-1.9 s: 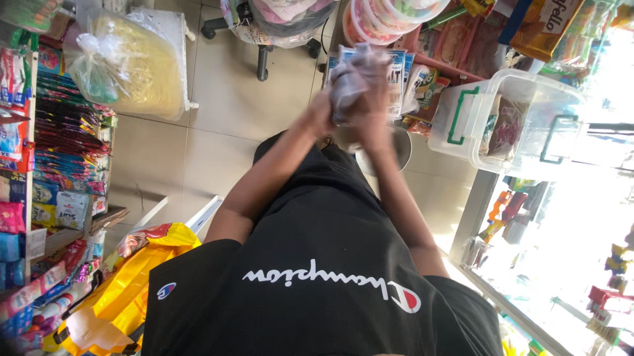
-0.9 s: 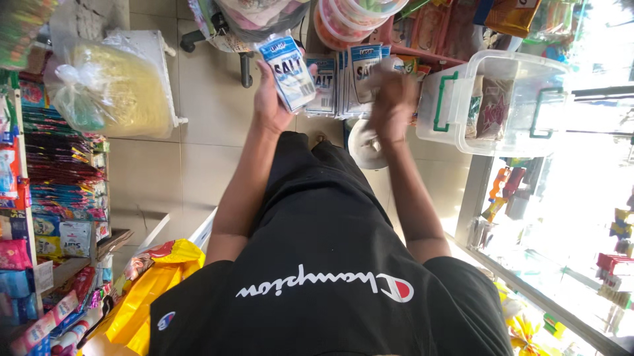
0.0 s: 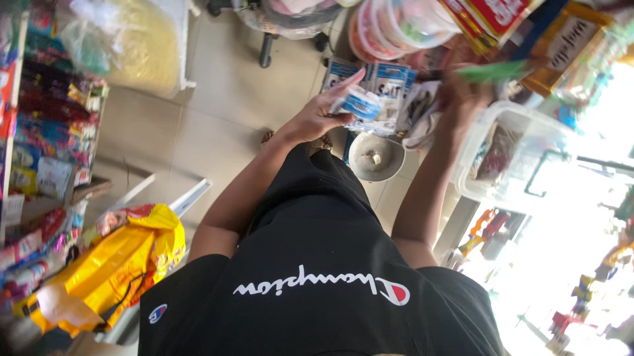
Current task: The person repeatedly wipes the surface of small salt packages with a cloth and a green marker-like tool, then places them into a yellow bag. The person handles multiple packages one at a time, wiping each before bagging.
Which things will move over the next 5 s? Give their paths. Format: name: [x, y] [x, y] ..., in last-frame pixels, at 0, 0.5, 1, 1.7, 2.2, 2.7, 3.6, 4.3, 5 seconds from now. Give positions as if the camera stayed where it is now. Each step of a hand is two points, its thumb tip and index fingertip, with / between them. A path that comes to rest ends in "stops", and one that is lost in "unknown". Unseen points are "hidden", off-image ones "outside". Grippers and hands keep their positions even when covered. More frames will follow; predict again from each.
green marker: [490, 72] [419, 106] [477, 105] [418, 136] [414, 132] [413, 129] [415, 130] [425, 131] [419, 138]
small light-blue salt packet: [361, 105] [400, 152] [384, 141] [374, 118] [374, 118] [373, 118] [371, 117] [371, 116] [349, 87]
left hand: [353, 118]/[363, 92] [387, 159]/[390, 151] [372, 122]/[385, 131] [358, 96]/[380, 108] [359, 98]/[378, 107] [358, 98]/[379, 106] [356, 97]/[376, 107] [354, 97]/[374, 110] [349, 85]/[336, 60]
right hand: [456, 72]/[461, 64] [396, 119]/[395, 115] [455, 101]/[452, 96] [389, 119]/[397, 116] [385, 115]/[393, 114] [386, 114]/[394, 114] [386, 114]/[392, 114] [398, 114]/[401, 115] [408, 127]/[424, 114]

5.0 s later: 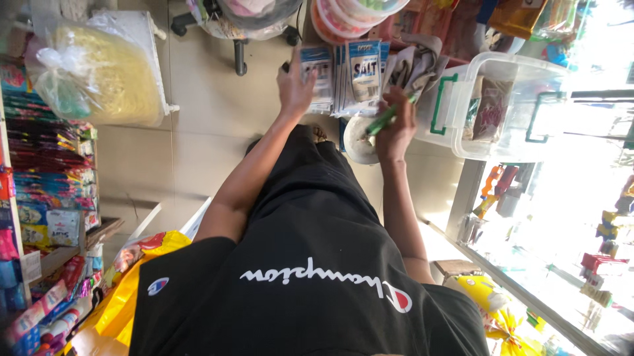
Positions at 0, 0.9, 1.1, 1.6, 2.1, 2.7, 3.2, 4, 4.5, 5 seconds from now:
grey wiping cloth: [414, 64] [414, 64] [414, 64] [414, 64] [414, 64] [414, 64] [430, 59] [403, 63] [365, 51] [391, 54]
green marker: [389, 115] [415, 119] [395, 111] [391, 111] [390, 110] [413, 101] [397, 88] [404, 81] [366, 90] [418, 72]
small light-blue salt packet: [365, 72] [358, 92] [358, 95] [356, 92] [357, 92] [346, 93] [344, 95] [344, 97] [344, 91] [360, 101]
left hand: [318, 74]/[300, 52] [355, 97]/[360, 90] [357, 102]/[360, 91] [353, 101]/[359, 93] [353, 101]/[359, 93] [346, 103]/[348, 92] [342, 117]/[343, 91] [338, 123]/[344, 86] [347, 124]/[357, 88] [345, 136]/[356, 85]
right hand: [381, 106]/[393, 89] [397, 108]/[396, 89] [376, 100]/[377, 86] [365, 96]/[366, 91] [365, 97]/[366, 94] [406, 82]/[416, 66] [403, 74]/[415, 60] [407, 75]/[415, 66] [359, 85]/[377, 69] [407, 65]/[418, 57]

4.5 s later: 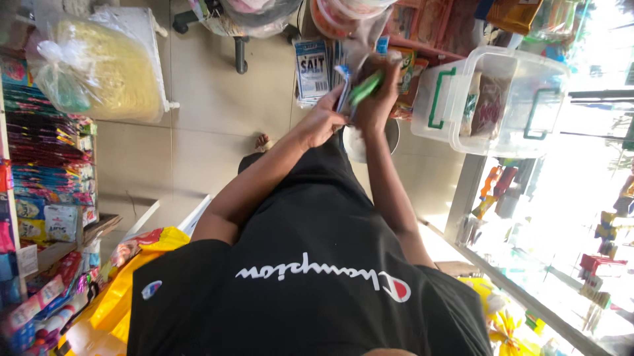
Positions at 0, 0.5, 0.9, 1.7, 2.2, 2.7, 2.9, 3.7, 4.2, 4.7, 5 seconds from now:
grey wiping cloth: [365, 47] [390, 53] [365, 71] [465, 64] [474, 68] [404, 42] [368, 69] [387, 56] [407, 43] [410, 60] [410, 60]
green marker: [365, 89] [415, 73] [355, 130] [479, 94] [479, 116] [385, 105] [359, 121] [399, 77] [416, 65] [414, 107] [412, 102]
small light-blue salt packet: [343, 91] [358, 101] [340, 105] [324, 75] stops
small light-blue salt packet: [370, 60] [370, 60] [370, 60] [370, 60] [392, 55] [386, 70] [383, 77] [370, 108] [370, 105] [365, 100] [361, 98]
left hand: [346, 123]/[356, 89] [344, 134]/[355, 85] [349, 122]/[355, 93] [336, 85]/[318, 54] [401, 67]/[400, 60] [370, 67]/[381, 63] [362, 70]/[374, 63] [362, 117]/[366, 75] [355, 116]/[364, 68] [358, 95]/[361, 63] [358, 93]/[359, 63]
right hand: [358, 84]/[376, 68] [405, 67]/[415, 59] [369, 105]/[377, 97] [484, 70]/[494, 74] [484, 89]/[495, 91] [387, 87]/[414, 65] [358, 92]/[387, 74] [389, 69]/[412, 58] [418, 48]/[431, 43] [390, 89]/[391, 77] [383, 85]/[388, 88]

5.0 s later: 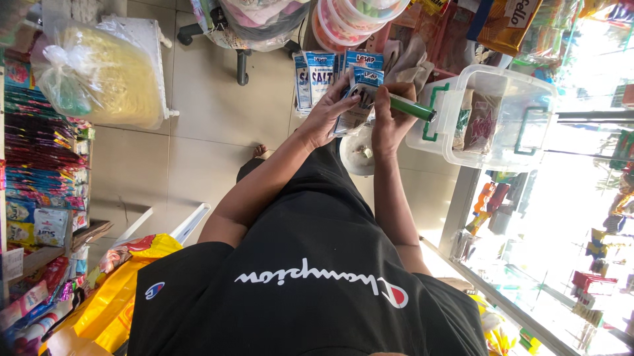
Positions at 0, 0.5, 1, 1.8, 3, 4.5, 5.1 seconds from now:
green marker: [408, 107] [403, 105] [404, 105] [434, 117] [378, 110] [379, 66] [379, 66]
small light-blue salt packet: [361, 97] [360, 97] [360, 97] [374, 70] [346, 80] [332, 87] [337, 196]
left hand: [356, 97]/[358, 68] [355, 96]/[358, 69] [355, 97]/[358, 68] [377, 76]/[375, 42] [351, 139]/[346, 130] [309, 101]/[284, 81] [248, 197]/[232, 185]
right hand: [381, 90]/[385, 92] [377, 88]/[380, 91] [377, 89]/[381, 93] [417, 97]/[412, 101] [369, 102]/[365, 106] [334, 94]/[333, 81] [203, 205]/[196, 209]

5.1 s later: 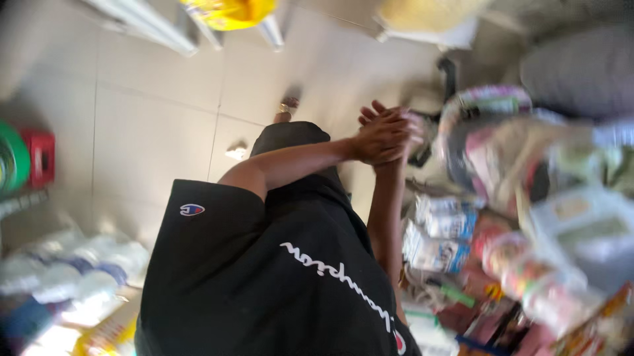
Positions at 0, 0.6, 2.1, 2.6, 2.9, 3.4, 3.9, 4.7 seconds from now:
large dark-blue rock salt packet: hidden hidden hidden hidden hidden [358, 34] [443, 129] [521, 232]
large dark-blue rock salt packet: hidden hidden hidden hidden hidden [346, 9] [476, 150] [600, 310]
yellow shopping bag: [230, 12] outside [288, 38] [283, 42] [281, 35] [292, 9] stops
left hand: [406, 157]/[417, 140] outside [254, 58]/[245, 19] [251, 63]/[243, 26] [248, 59]/[243, 21] [310, 21]/[327, 4] [435, 126]/[444, 119] [530, 234]/[525, 226]
right hand: [402, 117]/[386, 103] [297, 8]/outside [318, 61]/[322, 50] [301, 75]/[314, 53] [296, 67]/[303, 59] [356, 40]/[361, 24] [440, 147]/[466, 144] [527, 281]/[529, 284]

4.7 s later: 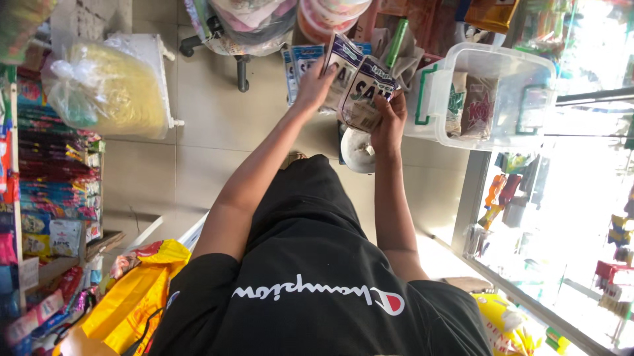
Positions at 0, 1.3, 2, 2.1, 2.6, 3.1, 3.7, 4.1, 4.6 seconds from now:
grey wiping cloth: [406, 57] [380, 48] [333, 76] [307, 89] [312, 63] [319, 54] [348, 96] [340, 83] [311, 66]
large dark-blue rock salt packet: [337, 74] [302, 111] [317, 106] [301, 99] [309, 101] [319, 106] [318, 105] [316, 96] [301, 117]
large dark-blue rock salt packet: [369, 95] [401, 65] stops
left hand: [335, 70]/[333, 65] [274, 92]/[302, 88] [303, 77]/[327, 74] [310, 80]/[333, 75] [309, 90]/[316, 76] [302, 94]/[319, 91] [313, 90]/[309, 67] [303, 111]/[321, 85] [299, 82]/[330, 77]
right hand: [380, 99]/[385, 94] [382, 36]/[384, 49] [364, 83]/[358, 62] [331, 77]/[329, 58] [322, 75]/[329, 53] [345, 59]/[336, 54] [346, 94]/[339, 83] [338, 94]/[337, 77] [307, 83]/[320, 58]

